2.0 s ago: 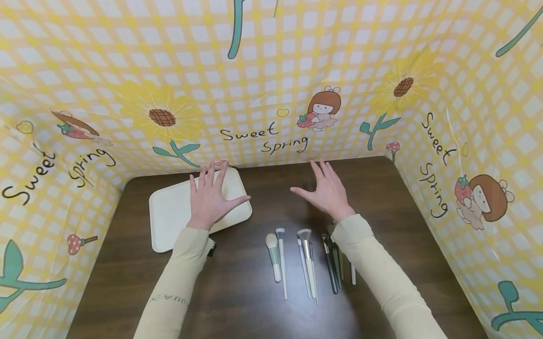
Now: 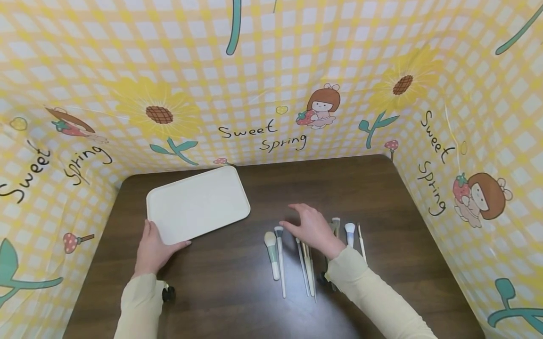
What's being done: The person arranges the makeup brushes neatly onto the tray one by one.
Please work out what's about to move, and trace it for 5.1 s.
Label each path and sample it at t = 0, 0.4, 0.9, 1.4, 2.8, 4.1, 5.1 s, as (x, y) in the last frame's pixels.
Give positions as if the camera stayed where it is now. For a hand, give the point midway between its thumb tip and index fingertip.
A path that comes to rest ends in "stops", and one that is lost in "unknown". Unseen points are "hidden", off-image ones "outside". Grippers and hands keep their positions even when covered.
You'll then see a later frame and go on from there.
white rectangular tray: (198, 206) (198, 205) (211, 200) (228, 195) (285, 187) stops
chunky mint-green and cream powder brush: (273, 255) (273, 255) (273, 255) (272, 254) (272, 253) (306, 192) (320, 183)
left hand: (163, 229) (163, 225) (176, 220) (192, 214) (248, 202) stops
right hand: (276, 213) (271, 222) (266, 254) (265, 263) (265, 261) (298, 201) (312, 189)

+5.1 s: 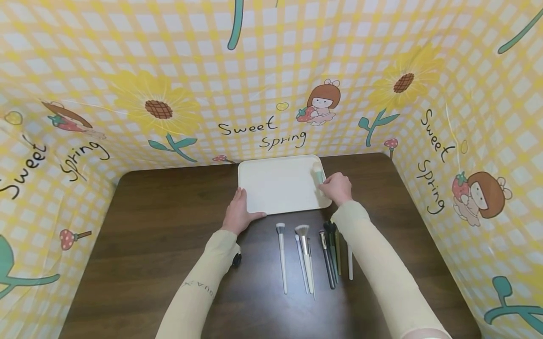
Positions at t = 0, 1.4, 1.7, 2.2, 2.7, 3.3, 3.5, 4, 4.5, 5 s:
right hand: (312, 187) (310, 187) (310, 177) (305, 177) (294, 191) (282, 217) (279, 228) (271, 253) stops

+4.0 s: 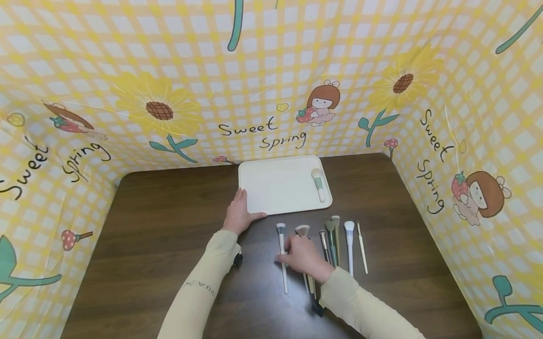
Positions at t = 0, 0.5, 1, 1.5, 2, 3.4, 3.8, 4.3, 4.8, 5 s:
long white brush with grey bristles: (283, 258) (282, 258) (281, 257) (281, 258) (282, 252) (305, 198) (309, 186) stops
right hand: (272, 253) (272, 257) (273, 257) (273, 258) (273, 254) (295, 196) (300, 186) (302, 181) (302, 187) (303, 187)

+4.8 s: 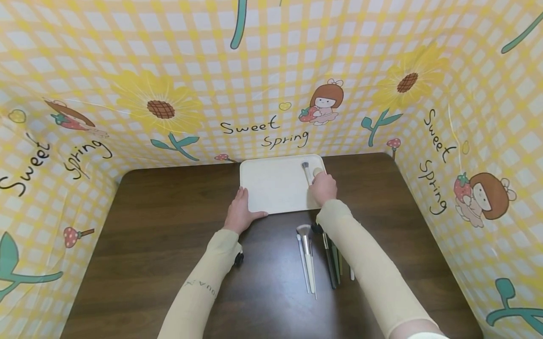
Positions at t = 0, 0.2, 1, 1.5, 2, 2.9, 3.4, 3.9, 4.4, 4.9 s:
right hand: (304, 186) (305, 187) (303, 183) (302, 178) (301, 195) (296, 239) (298, 253) (300, 256) stops

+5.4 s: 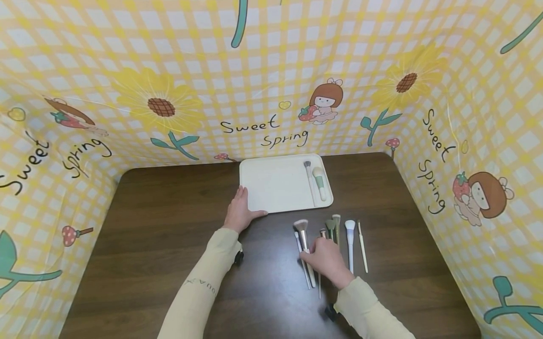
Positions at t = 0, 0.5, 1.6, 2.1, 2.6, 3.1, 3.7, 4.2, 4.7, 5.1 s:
cream-handled fan brush with silver ferrule: (307, 252) (306, 247) (312, 214) (313, 200) (313, 196) (311, 187) (308, 179) (307, 180) (303, 183) (301, 183)
right hand: (298, 256) (296, 252) (303, 219) (304, 203) (304, 200) (301, 190) (299, 181) (299, 180) (297, 184) (295, 189)

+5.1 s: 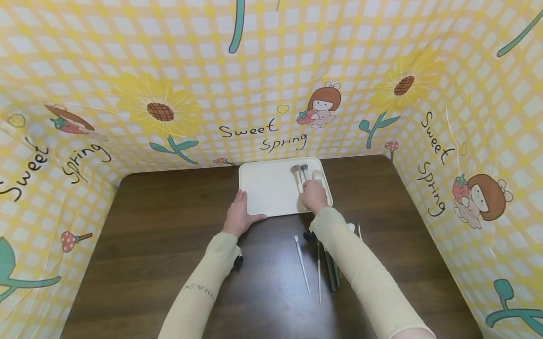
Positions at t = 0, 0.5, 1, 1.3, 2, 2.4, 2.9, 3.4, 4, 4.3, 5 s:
right hand: (294, 192) (297, 195) (298, 194) (297, 185) (299, 184) (300, 195) (297, 226) (296, 256) (294, 260) stops

